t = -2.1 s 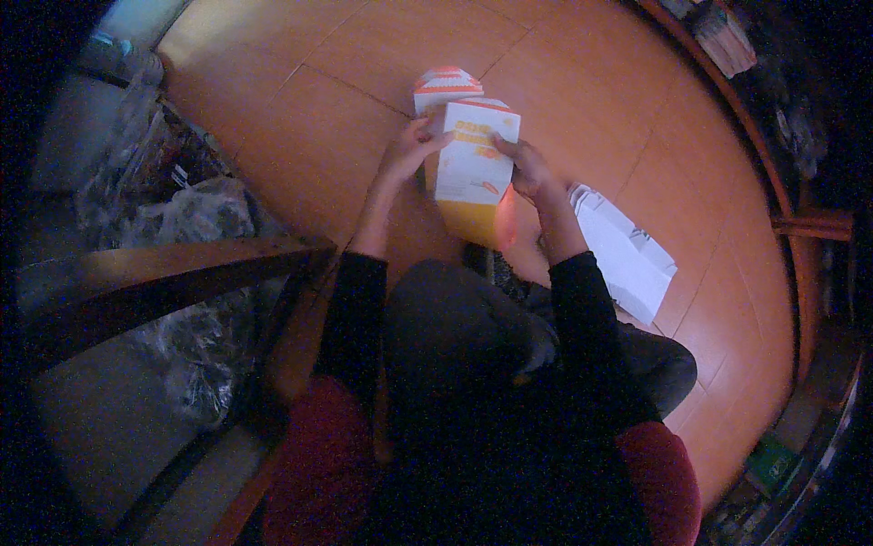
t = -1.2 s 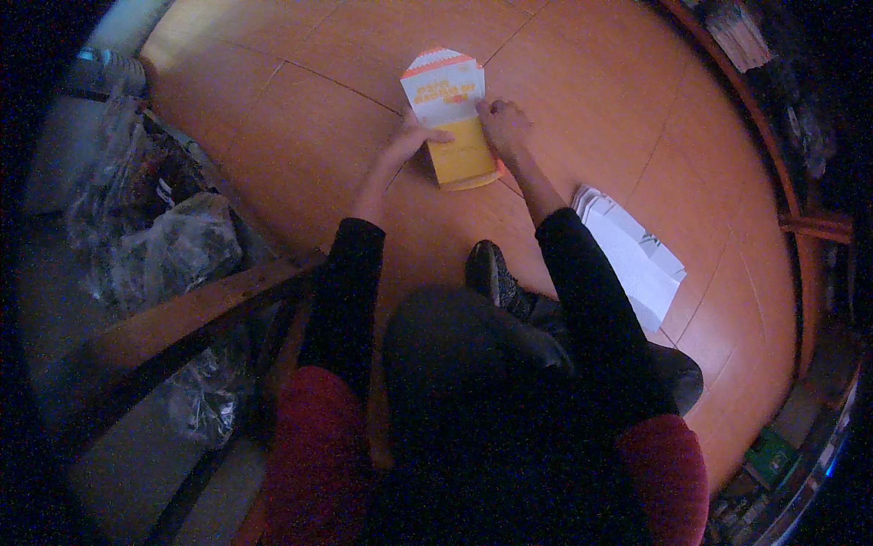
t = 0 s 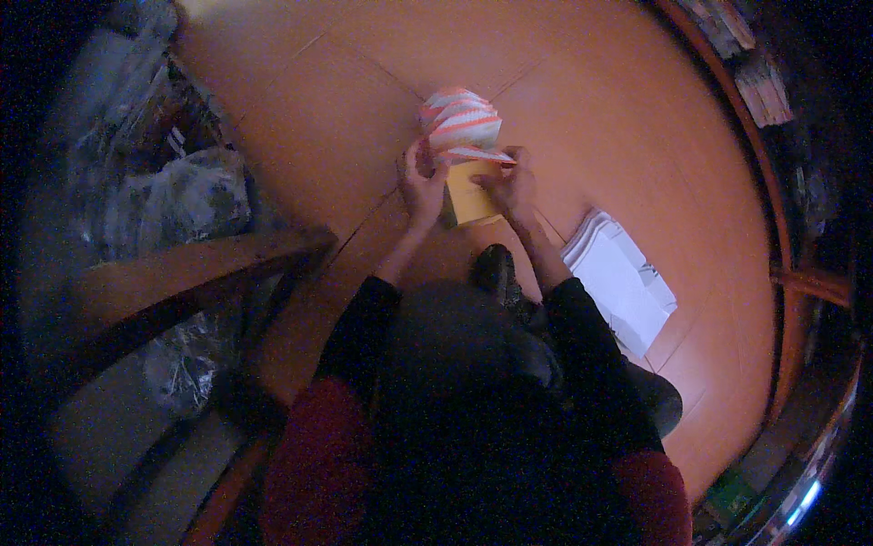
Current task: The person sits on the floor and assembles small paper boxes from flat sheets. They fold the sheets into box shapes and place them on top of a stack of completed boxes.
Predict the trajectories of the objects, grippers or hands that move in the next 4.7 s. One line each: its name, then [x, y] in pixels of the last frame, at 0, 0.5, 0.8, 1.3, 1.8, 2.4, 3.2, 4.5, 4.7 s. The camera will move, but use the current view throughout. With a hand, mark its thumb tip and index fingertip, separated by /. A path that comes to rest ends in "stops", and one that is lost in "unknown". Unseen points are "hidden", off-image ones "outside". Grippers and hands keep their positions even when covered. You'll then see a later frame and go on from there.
yellow and white paper box: [472, 182] [465, 176] [482, 191] [481, 194] [481, 197] [483, 195] [484, 197] [474, 198] [471, 203]
stack of folded paper boxes: [464, 139] [462, 138] [470, 154] [470, 157] [473, 161] [471, 162] [474, 165] [469, 186] [467, 196]
left hand: [448, 162]/[418, 138] [445, 156]/[433, 141] [455, 181]/[442, 159] [468, 177]/[436, 147] [445, 159]/[452, 150] [456, 179]/[448, 168] [475, 189]/[456, 161] [451, 179]/[436, 163] [440, 174]/[422, 161]
right hand: [473, 180]/[504, 150] [475, 165]/[505, 132] [490, 164]/[512, 142] [495, 168]/[508, 147] [503, 163]/[510, 154] [511, 155]/[504, 149] [505, 173]/[491, 161] [482, 159]/[479, 132] [467, 157]/[465, 145]

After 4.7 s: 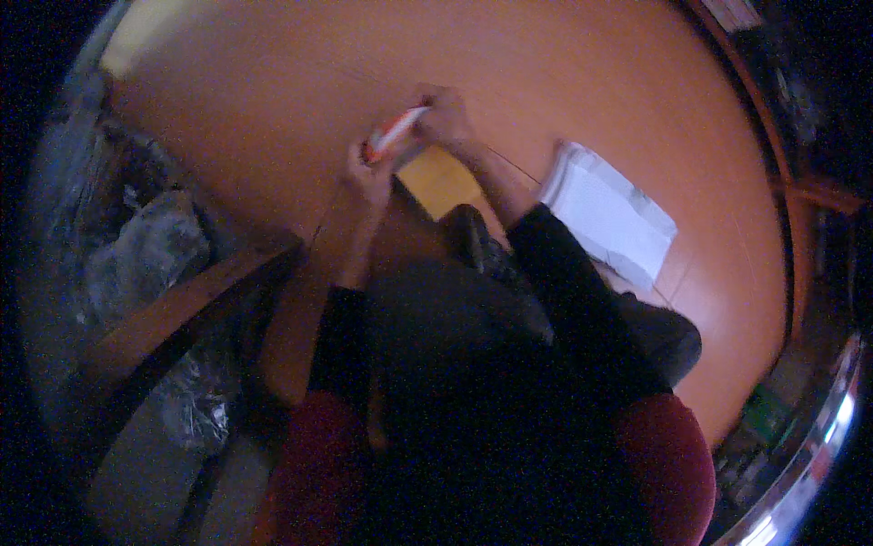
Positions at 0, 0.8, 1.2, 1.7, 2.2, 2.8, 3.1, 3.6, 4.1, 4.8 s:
yellow and white paper box: [426, 167] [367, 191] stops
stack of folded paper boxes: [420, 161] [364, 196] stops
printed die-cut paper box sheet: [612, 214] [627, 227] [656, 269] [779, 267] [712, 239] [688, 210] [683, 219] [698, 201] [640, 198] [670, 213]
left hand: [393, 146]/[372, 138] [305, 145]/[243, 139] [639, 244]/[650, 199] [655, 212]/[652, 211] [627, 222]/[616, 217] [620, 209]/[613, 211] [611, 203]/[607, 206] [618, 213]/[617, 191] [596, 220]/[595, 203] [606, 215]/[597, 209]
right hand: [416, 121]/[411, 109] [579, 219]/[591, 214] [625, 212]/[631, 206] [641, 249]/[654, 239] [643, 214]/[649, 215] [624, 215]/[626, 218] [627, 212]/[626, 217] [631, 212]/[628, 218] [615, 222]/[617, 223] [621, 209]/[620, 217]

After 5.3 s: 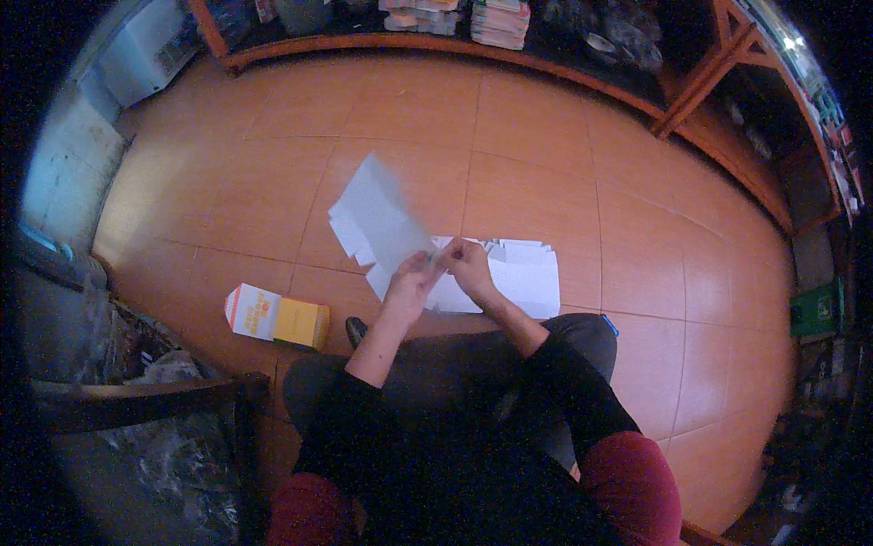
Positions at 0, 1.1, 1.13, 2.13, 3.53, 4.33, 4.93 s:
printed die-cut paper box sheet: [382, 229] [349, 220] [348, 221] [338, 224] [364, 192] [408, 216] [432, 242]
left hand: [429, 266]/[427, 257] [427, 266]/[427, 257] [428, 265]/[428, 256] [420, 254]/[421, 255] [419, 250]/[419, 249] [451, 262]/[437, 250] [448, 271]/[442, 266]
right hand: [439, 258]/[445, 261] [434, 261]/[442, 261] [434, 261]/[442, 260] [437, 258]/[442, 259] [424, 272]/[434, 258] [451, 233]/[446, 243] [460, 240]/[465, 238]

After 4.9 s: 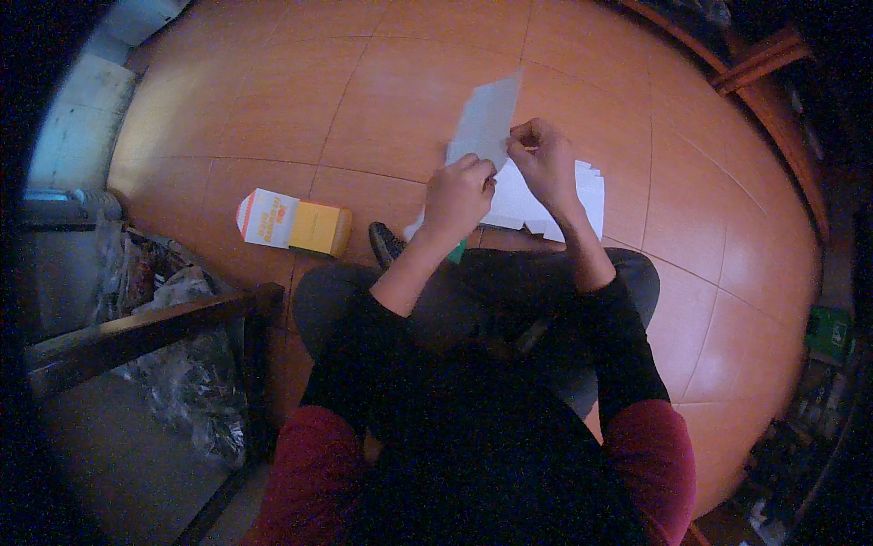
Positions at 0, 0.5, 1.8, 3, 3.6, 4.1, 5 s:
printed die-cut paper box sheet: [477, 143] [454, 150] [447, 149] [453, 164] [474, 204] [483, 184] [465, 185]
left hand: [492, 178]/[486, 172] [489, 165]/[486, 169] [467, 156]/[475, 152] [428, 129]/[429, 123] [468, 148]/[473, 157] [469, 147]/[474, 138] [461, 142]/[471, 134]
right hand: [509, 145]/[516, 143] [507, 157]/[509, 154] [477, 162]/[482, 159] [467, 169]/[473, 144] [486, 150]/[492, 148] [488, 151]/[489, 144] [477, 165]/[482, 157]

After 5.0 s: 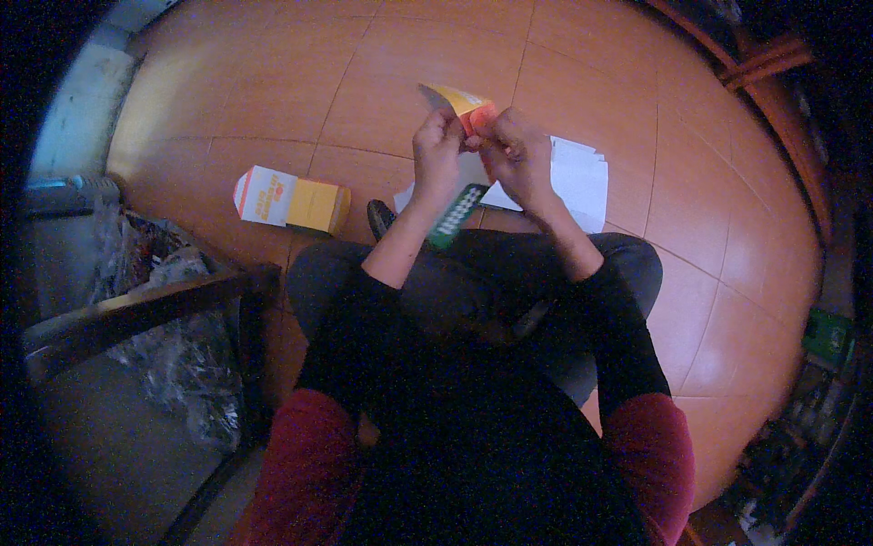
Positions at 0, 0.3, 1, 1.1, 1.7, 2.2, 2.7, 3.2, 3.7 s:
printed die-cut paper box sheet: [465, 161] [440, 147] [448, 96] [440, 94] [430, 129] [427, 114] [419, 106] [390, 116] [424, 69]
left hand: [462, 117]/[473, 110] [469, 124]/[473, 113] [493, 154]/[487, 148] [499, 153]/[491, 151] [490, 146]/[488, 150] [483, 140]/[479, 137] [478, 138]/[478, 134] [429, 95]/[428, 91] [450, 111]/[455, 109]
right hand: [478, 141]/[484, 132] [480, 136]/[496, 115] [508, 109]/[501, 116] [513, 110]/[506, 117] [501, 132]/[498, 124] [498, 128]/[497, 121] [487, 130]/[489, 123] [469, 147]/[483, 120] [471, 141]/[489, 102]

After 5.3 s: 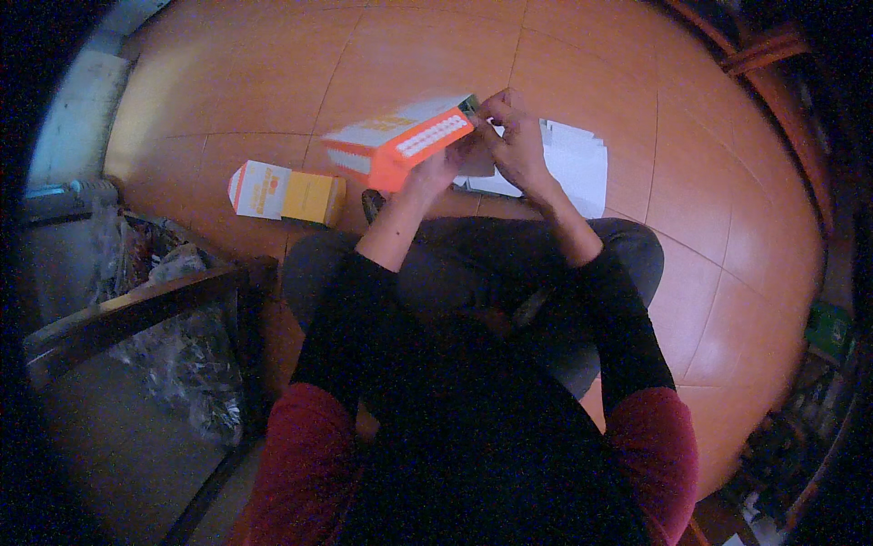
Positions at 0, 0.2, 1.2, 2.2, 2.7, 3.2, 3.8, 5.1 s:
printed die-cut paper box sheet: [406, 136] [425, 139] [418, 79] [473, 136] [482, 160] [469, 161] [459, 165] [421, 102]
left hand: [433, 110]/[449, 103] [469, 133]/[472, 117] [445, 97]/[449, 95] [457, 111]/[464, 114] [468, 119]/[472, 124] [467, 114]/[474, 103] [466, 117]/[469, 105] [493, 138]/[489, 128]
right hand: [477, 120]/[481, 116] [473, 123]/[484, 95] [470, 134]/[476, 93] [489, 105]/[495, 107] [489, 107]/[498, 111] [489, 110]/[493, 110] [475, 114]/[485, 116] [488, 104]/[493, 102]

